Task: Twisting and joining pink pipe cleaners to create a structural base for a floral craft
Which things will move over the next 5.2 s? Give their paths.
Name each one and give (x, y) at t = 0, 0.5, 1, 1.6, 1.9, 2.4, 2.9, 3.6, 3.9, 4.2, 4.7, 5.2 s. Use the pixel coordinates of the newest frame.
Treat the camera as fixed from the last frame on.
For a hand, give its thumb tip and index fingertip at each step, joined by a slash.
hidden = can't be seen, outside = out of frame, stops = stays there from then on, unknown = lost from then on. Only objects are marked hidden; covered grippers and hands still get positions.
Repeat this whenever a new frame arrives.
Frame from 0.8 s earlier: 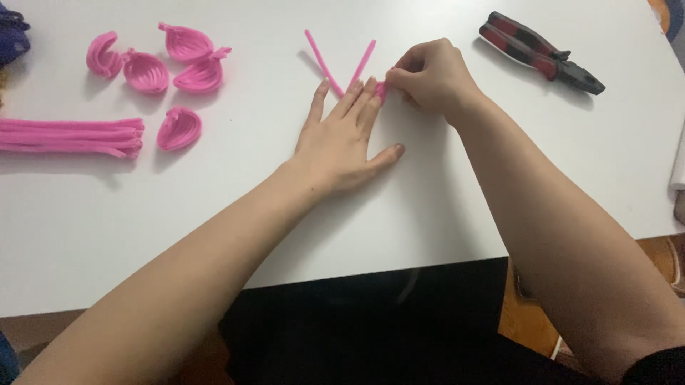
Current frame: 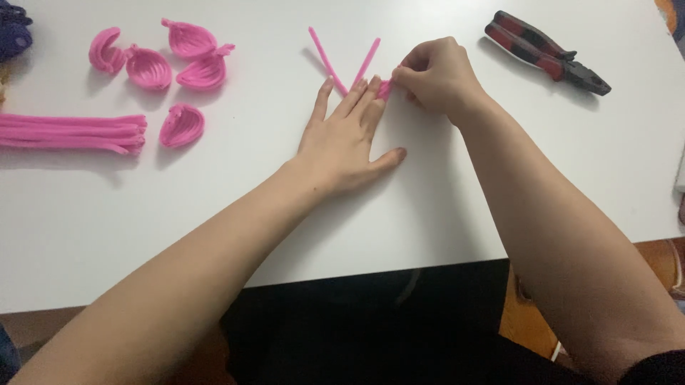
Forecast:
pink twisted pipe cleaner frame: (366, 92) (367, 93) (367, 92) (367, 92) (368, 93) (367, 92) (368, 91) (403, 113) (395, 122) (399, 115) (394, 112) (397, 108)
left hand: (404, 151)/(384, 95) (407, 147)/(385, 101) (407, 145)/(384, 103) (410, 146)/(386, 96) (411, 148)/(387, 91) (413, 141)/(385, 93) (416, 139)/(387, 90) (386, 124)/(388, 111) (376, 96)/(381, 104) (390, 98)/(379, 92) (382, 91)/(378, 94) (390, 87)/(373, 99)
right hand: (403, 78)/(401, 85) (403, 79)/(401, 87) (401, 77)/(401, 82) (403, 78)/(402, 84) (404, 78)/(402, 86) (404, 79)/(402, 86) (401, 75)/(400, 82) (400, 101)/(408, 95) (398, 109)/(397, 106) (393, 136)/(392, 110) (396, 126)/(390, 98) (406, 124)/(394, 99)

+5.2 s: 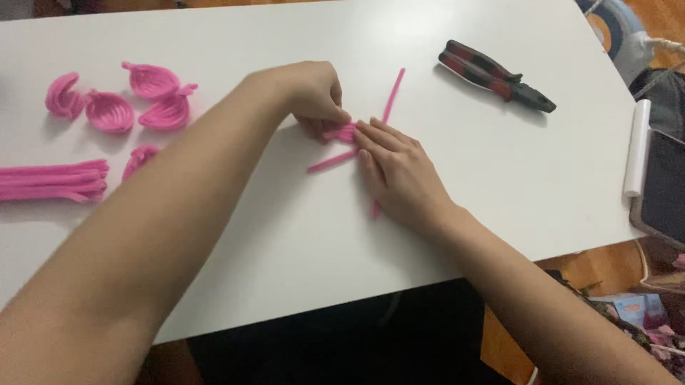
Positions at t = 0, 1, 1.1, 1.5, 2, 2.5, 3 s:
left hand: (348, 119)/(332, 132) (340, 130)/(331, 139) (336, 130)/(329, 139) (343, 134)/(332, 136) (348, 130)/(336, 132) (343, 129)/(328, 138) (352, 128)/(351, 122)

